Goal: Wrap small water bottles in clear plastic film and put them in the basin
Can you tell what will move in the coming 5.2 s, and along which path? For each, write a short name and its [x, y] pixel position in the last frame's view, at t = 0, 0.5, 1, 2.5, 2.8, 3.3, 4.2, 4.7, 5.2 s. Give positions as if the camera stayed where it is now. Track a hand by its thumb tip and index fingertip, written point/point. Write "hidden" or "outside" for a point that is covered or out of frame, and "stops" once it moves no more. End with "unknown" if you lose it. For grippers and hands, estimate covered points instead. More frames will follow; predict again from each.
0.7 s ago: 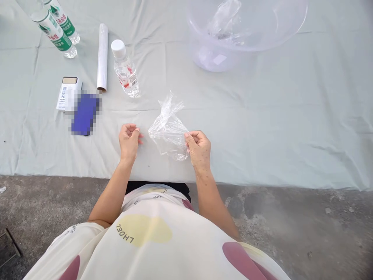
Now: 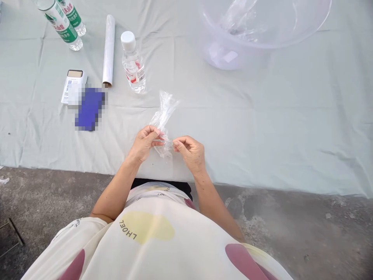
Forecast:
small water bottle with red label: [133, 64] [133, 64] [133, 64] [133, 64] [133, 67] [141, 130] [139, 132] [141, 132] [142, 133]
sheet of clear plastic film: [163, 124] [154, 127] [163, 129] [167, 130] [162, 132] [162, 132] [162, 132] [165, 133] [160, 141]
left hand: [162, 131]/[157, 135] [145, 136]/[141, 139] [130, 134]/[129, 137] [149, 148]/[140, 122] [149, 148]/[140, 122] [149, 147]/[136, 118] [132, 153]/[131, 151] [132, 155]/[133, 156] [133, 157]/[136, 158]
right hand: [173, 141]/[173, 145] [163, 132]/[167, 122] [208, 136]/[208, 136] [194, 101]/[203, 89] [126, 83]/[133, 66] [139, 132]/[143, 131] [131, 133]/[148, 137] [137, 127]/[152, 131] unknown

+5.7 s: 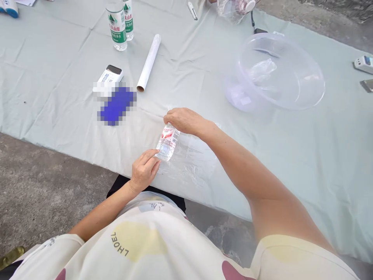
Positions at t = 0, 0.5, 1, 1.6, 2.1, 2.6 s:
small water bottle with red label: [169, 139] [180, 137] [193, 142] [215, 149] [213, 147] [210, 153]
sheet of clear plastic film: [182, 148] [192, 148] [200, 144] [215, 146] [212, 149] [209, 153]
left hand: [158, 159]/[159, 163] [174, 167]/[178, 171] [202, 181]/[212, 174] [228, 200]/[241, 191] [209, 172]/[200, 162] [196, 168]/[196, 165]
right hand: [174, 121]/[167, 127] [189, 136]/[182, 132] [214, 144]/[204, 137] [225, 145]/[220, 140] [224, 133]/[226, 128] [227, 131]/[228, 138]

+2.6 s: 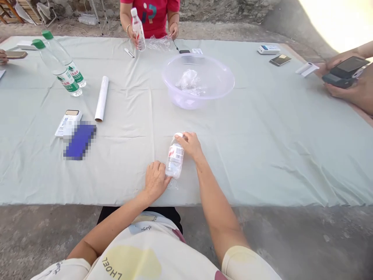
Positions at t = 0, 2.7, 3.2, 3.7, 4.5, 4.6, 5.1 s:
small water bottle with red label: [175, 156] [139, 80] stops
sheet of clear plastic film: [175, 157] [142, 84] stops
sheet of clear plastic film: hidden [187, 75] [188, 71] [190, 66] [147, 143] [147, 146] [160, 140]
right hand: [175, 135]/[180, 139] [197, 63]/[192, 66] unknown

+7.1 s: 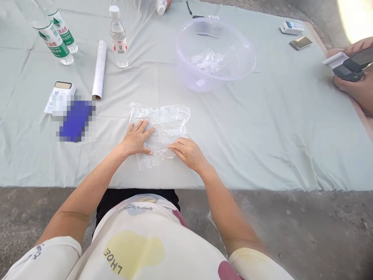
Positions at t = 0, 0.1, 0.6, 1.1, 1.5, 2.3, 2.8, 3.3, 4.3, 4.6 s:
small water bottle with red label: [119, 38] [119, 38] [119, 38] [119, 38] [119, 38] [119, 31] [148, 108] [151, 133] stops
sheet of clear plastic film: [159, 134] [159, 136] [159, 138] [166, 137] [166, 137] [166, 137] [166, 137] [166, 137] [169, 136] [173, 137]
left hand: [151, 153]/[153, 129] [150, 155]/[153, 128] [148, 154]/[152, 128] [147, 157]/[153, 128] [147, 158]/[146, 123] [130, 44]/[118, 37] [155, 108]/[151, 110] [161, 133]/[150, 136] [142, 132]/[137, 133] [141, 152]/[139, 153]
right hand: [173, 148]/[167, 149] [183, 157]/[177, 159] [142, 143]/[142, 128] [234, 148]/[243, 143] [141, 137]/[141, 122] [162, 135]/[164, 123] [162, 133]/[164, 123] [164, 134]/[164, 125] [191, 124]/[189, 120] [147, 142]/[152, 128]

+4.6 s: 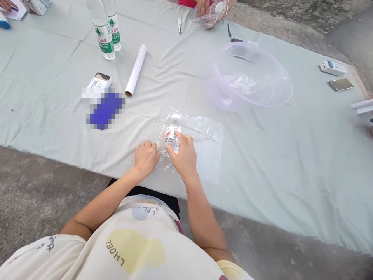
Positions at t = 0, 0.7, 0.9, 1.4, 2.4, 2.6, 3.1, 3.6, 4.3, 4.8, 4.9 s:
small water bottle with red label: [173, 135] [172, 137] [170, 138] [171, 138] [196, 141] [201, 145] [223, 152] [229, 152] [187, 164] [182, 142] [184, 134]
sheet of clear plastic film: [191, 146] [190, 147] [188, 148] [188, 150] [204, 149] [206, 150] [222, 153] [229, 150] [186, 163] [181, 142] [183, 134]
left hand: [157, 152]/[154, 153] [168, 156]/[165, 151] [167, 155]/[164, 151] [167, 156]/[165, 152] [202, 175]/[205, 172] [212, 185]/[211, 174] [221, 180]/[219, 177] [225, 174]/[219, 163] [170, 168]/[176, 155] [161, 129]/[170, 134] [171, 130]/[180, 133]
right hand: [167, 144]/[175, 132] [182, 124]/[177, 121] [169, 114]/[165, 115] [171, 115]/[167, 120] [217, 132]/[206, 129] [210, 140]/[203, 135] [231, 156]/[228, 152] [231, 162]/[229, 158] [232, 150]/[218, 145] [205, 131]/[210, 133] [201, 114]/[205, 113]

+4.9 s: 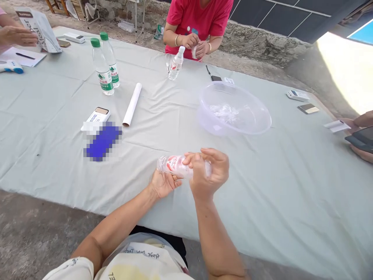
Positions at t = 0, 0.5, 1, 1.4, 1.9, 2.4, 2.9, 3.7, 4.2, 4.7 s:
small water bottle with red label: [182, 166] [182, 97] [182, 94] [182, 94] [182, 94] [182, 94] [182, 94] [182, 94] [182, 94] hidden
sheet of clear plastic film: [181, 166] [182, 98] [182, 95] [182, 95] [182, 95] [182, 95] [182, 95] [182, 95] [182, 95] hidden
sheet of clear plastic film: hidden hidden hidden hidden [228, 110] [228, 110] [226, 109] [189, 177] [190, 185] [187, 183]
left hand: [168, 160]/[178, 163] [179, 167]/[186, 173] [194, 199]/[202, 200] [195, 221]/[206, 219] [187, 243]/[198, 219] [186, 248]/[200, 229] [193, 246]/[198, 232] [182, 171]/[177, 163] [185, 180]/[183, 168] [170, 174]/[168, 177]
right hand: [197, 154]/[200, 153] [190, 76]/[187, 77] [192, 78]/[197, 69] [192, 184]/[194, 170] [213, 228]/[216, 210] [307, 224]/[289, 214] [232, 107]/[231, 106] [212, 189]/[210, 185] [206, 188]/[202, 181] [197, 179]/[193, 179]

